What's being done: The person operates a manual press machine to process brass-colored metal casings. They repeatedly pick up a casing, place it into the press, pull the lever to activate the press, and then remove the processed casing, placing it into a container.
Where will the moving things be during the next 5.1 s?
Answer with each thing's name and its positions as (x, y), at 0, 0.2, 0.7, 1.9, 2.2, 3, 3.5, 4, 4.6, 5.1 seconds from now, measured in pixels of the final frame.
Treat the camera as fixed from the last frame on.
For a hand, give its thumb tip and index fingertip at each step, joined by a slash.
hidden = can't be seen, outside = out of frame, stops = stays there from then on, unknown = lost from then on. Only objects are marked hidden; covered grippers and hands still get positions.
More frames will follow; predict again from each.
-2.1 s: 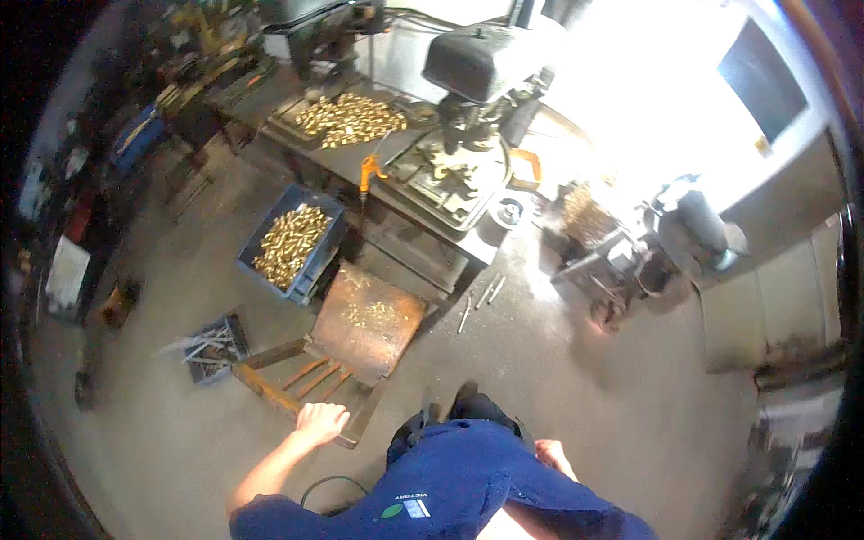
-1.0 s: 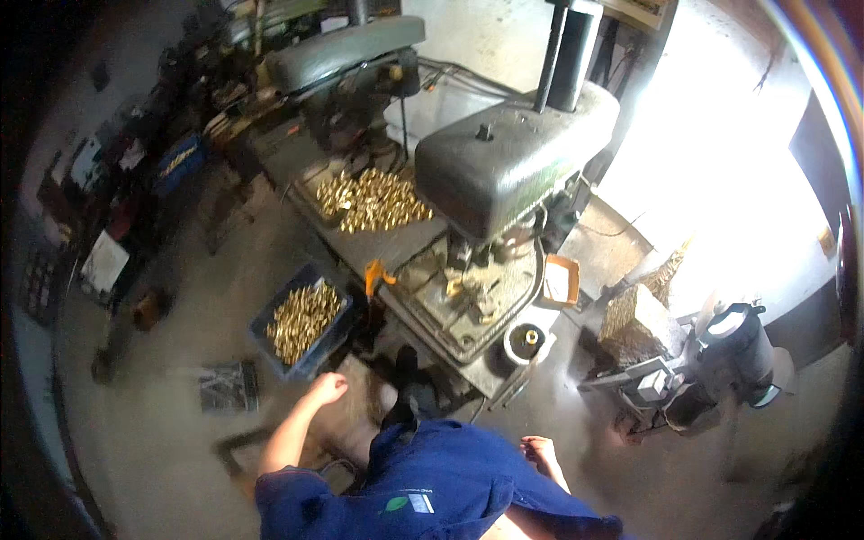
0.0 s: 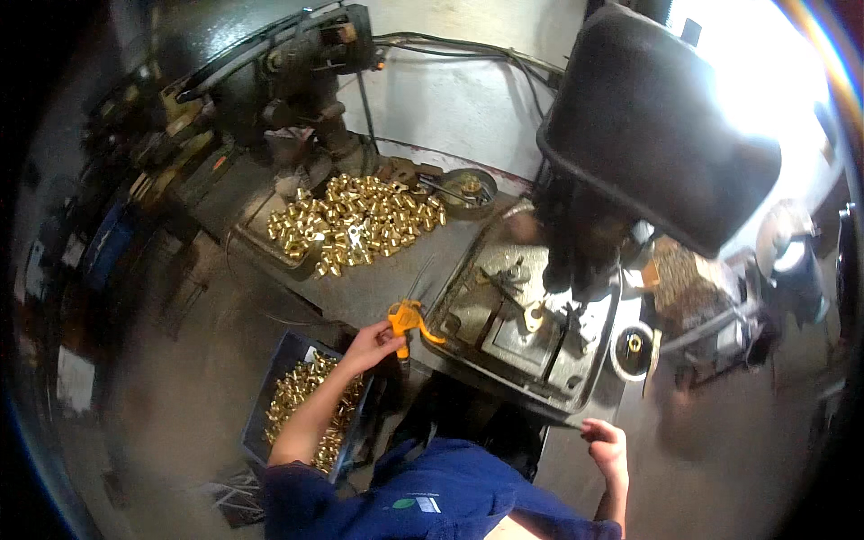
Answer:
orange air blow gun: (404, 319) (408, 318) (454, 406) (480, 343) (495, 399) (497, 422) stops
brass casing: hidden hidden hidden hidden hidden hidden hidden (362, 235) (408, 281) (522, 310)
left hand: (401, 338)/(395, 335) (411, 334)/(405, 335) (442, 425)/(433, 414) (462, 362)/(459, 347) (473, 415)/(485, 403) (418, 366)/(423, 352) (379, 246)/(371, 245) (378, 243)/(366, 241) (407, 282)/(400, 282) (524, 321)/(519, 309)
right hand: (593, 449)/(586, 423) (566, 471)/(558, 443) (529, 492)/(525, 467) (536, 487)/(535, 464) (564, 492)/(562, 470) (589, 448)/(589, 426) (572, 430)/(572, 409) (577, 453)/(574, 429) (594, 452)/(591, 430) (592, 464)/(593, 441)

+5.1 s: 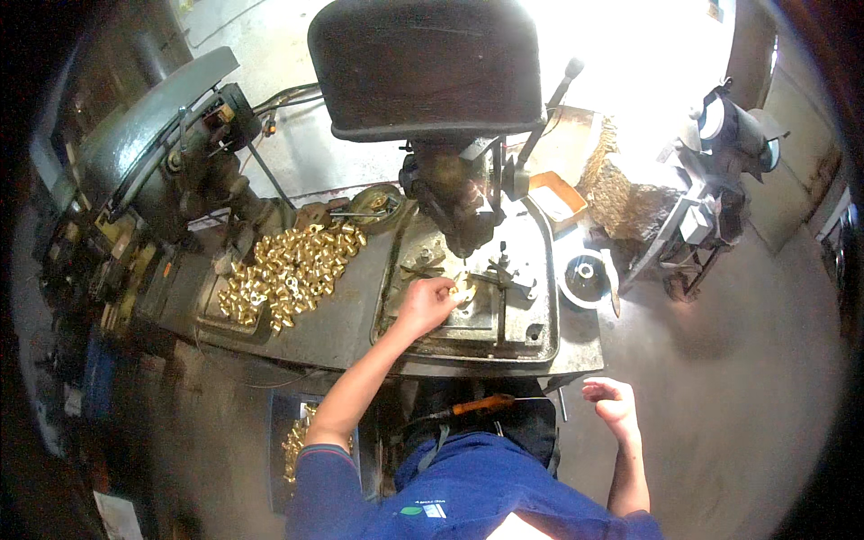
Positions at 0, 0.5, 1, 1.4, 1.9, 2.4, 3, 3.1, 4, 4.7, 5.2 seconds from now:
press feed lever: (549, 111) (549, 111) (549, 111) (549, 111) (554, 139) (547, 202) (557, 216) (557, 223) (555, 251) stops
left hand: (461, 297)/(453, 290) (478, 286)/(460, 283) (479, 288)/(463, 287) (473, 289)/(465, 286) (469, 303)/(467, 297) (467, 302)/(470, 293) (468, 302)/(473, 288) (469, 302)/(473, 287) (469, 301)/(468, 296) stops
right hand: (598, 405)/(588, 383) (609, 385)/(597, 362) (614, 292)/(594, 265) (613, 102)/(595, 83) (618, 109)/(606, 77) (636, 270)/(619, 262) (604, 271)/(604, 286) (602, 277)/(600, 294) (565, 310)/(571, 324) (561, 317)/(556, 316) (571, 321)/(565, 311)

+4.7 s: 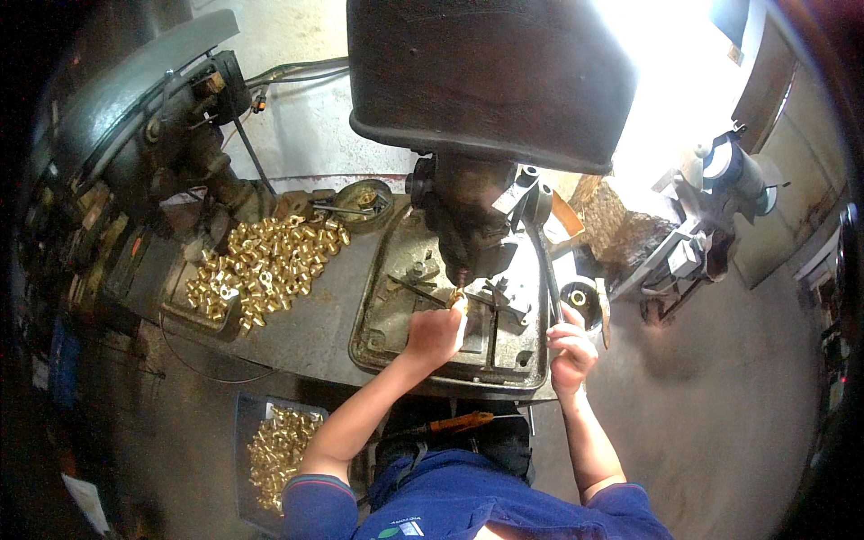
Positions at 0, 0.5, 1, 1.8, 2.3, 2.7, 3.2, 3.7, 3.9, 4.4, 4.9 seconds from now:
press feed lever: (551, 281) (556, 280) (569, 278) (595, 245) (604, 136) (554, 180) stops
small wooden-handled brush: (603, 310) (603, 310) (603, 310) (603, 310) (603, 310) (603, 310) (617, 293) (496, 310) (486, 307) (474, 303) (518, 319)
brass casing: (456, 298) (456, 297) (458, 297) (457, 299) (456, 308) (430, 334) (281, 410) hidden hidden hidden hidden
left hand: (461, 318)/(458, 314) (459, 319)/(456, 318) (458, 321)/(452, 325) (456, 324)/(454, 311) (453, 310)/(455, 305) (427, 342)/(425, 335) (287, 410)/(282, 409) (302, 453)/(293, 444) (302, 447)/(298, 444) (310, 442)/(307, 440) (305, 428)/(303, 425)
right hand: (555, 346)/(551, 346) (570, 356)/(566, 345) (566, 366)/(581, 335) (596, 295)/(632, 283) (633, 158)/(639, 108) (619, 345)/(610, 335) (635, 334)/(626, 327) (516, 370)/(509, 347) (501, 359)/(495, 327) (482, 340)/(480, 326) (547, 362)/(539, 351)

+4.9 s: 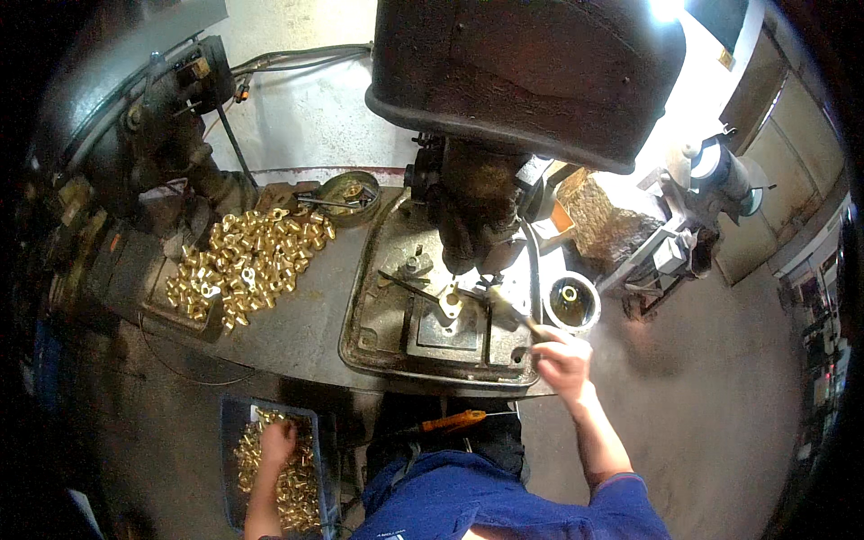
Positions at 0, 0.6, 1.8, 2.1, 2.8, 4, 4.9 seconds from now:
press feed lever: (562, 175) (562, 175) (562, 175) (562, 175) (562, 175) (562, 175) (594, 208)
small wooden-handled brush: (517, 315) (596, 301) stops
brass casing: hidden hidden (296, 262) (298, 273) (422, 371) (448, 302) (449, 295)
left hand: (293, 430)/(290, 427) (286, 350)/(284, 346) (301, 284)/(299, 274) (306, 284)/(299, 282) (402, 360)/(426, 359) (455, 301)/(441, 298) (462, 320)/(456, 301)
right hand: (543, 357)/(535, 346) (585, 340)/(589, 320) (567, 413)/(561, 389) (561, 423)/(555, 399) (454, 424)/(445, 370) (574, 367)/(564, 333) (689, 258)/(673, 245)

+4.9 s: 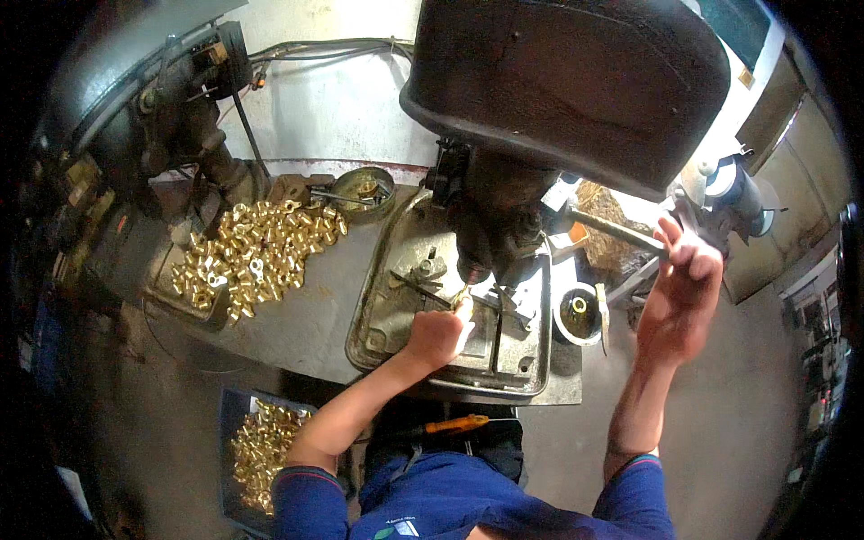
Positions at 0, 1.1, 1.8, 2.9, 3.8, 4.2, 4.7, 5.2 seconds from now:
press feed lever: (622, 234) (584, 281) (569, 289) (573, 287) (606, 281) (624, 252) (636, 171) (636, 153)
left hand: (471, 327)/(466, 307) (468, 327)/(465, 304) (469, 327)/(464, 301) (468, 327)/(458, 317) (468, 325)/(457, 318) (468, 319)/(462, 313) (466, 323)/(462, 319) (272, 427)/(265, 424)
right hand: (706, 287)/(691, 271) (612, 359)/(604, 371) (586, 386)/(573, 371) (581, 384)/(578, 365) (593, 368)/(622, 341) (637, 304)/(665, 290) (679, 156)/(693, 133) (651, 308)/(653, 275)

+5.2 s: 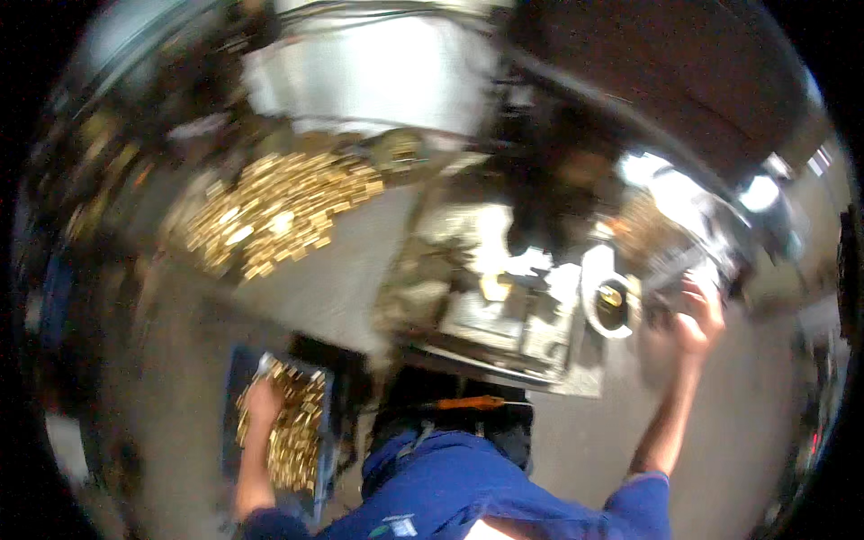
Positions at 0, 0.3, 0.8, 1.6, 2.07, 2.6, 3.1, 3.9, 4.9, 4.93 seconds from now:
press feed lever: (658, 171) (638, 174) stops
small wooden-handled brush: (636, 308) (636, 308) (647, 323) (627, 306) (634, 310) (620, 322) stops
brass casing: hidden hidden hidden hidden hidden hidden (321, 213) (471, 367) (483, 372) (483, 372)
left hand: (282, 388)/(275, 384) (286, 397)/(283, 391) (300, 396)/(298, 390) (299, 370)/(295, 365) (300, 350)/(296, 341) (315, 299)/(312, 288) (327, 217)/(316, 214) (458, 382)/(464, 371) (472, 382)/(481, 368) (471, 383)/(480, 369)
right hand: (684, 312)/(691, 279) (643, 369)/(644, 338) (651, 345)/(648, 339) (637, 320)/(637, 322) (639, 336)/(639, 335) (640, 363)/(646, 328) (645, 394)/(647, 370) (511, 399)/(478, 354) (498, 413)/(480, 394) (498, 412)/(479, 393)

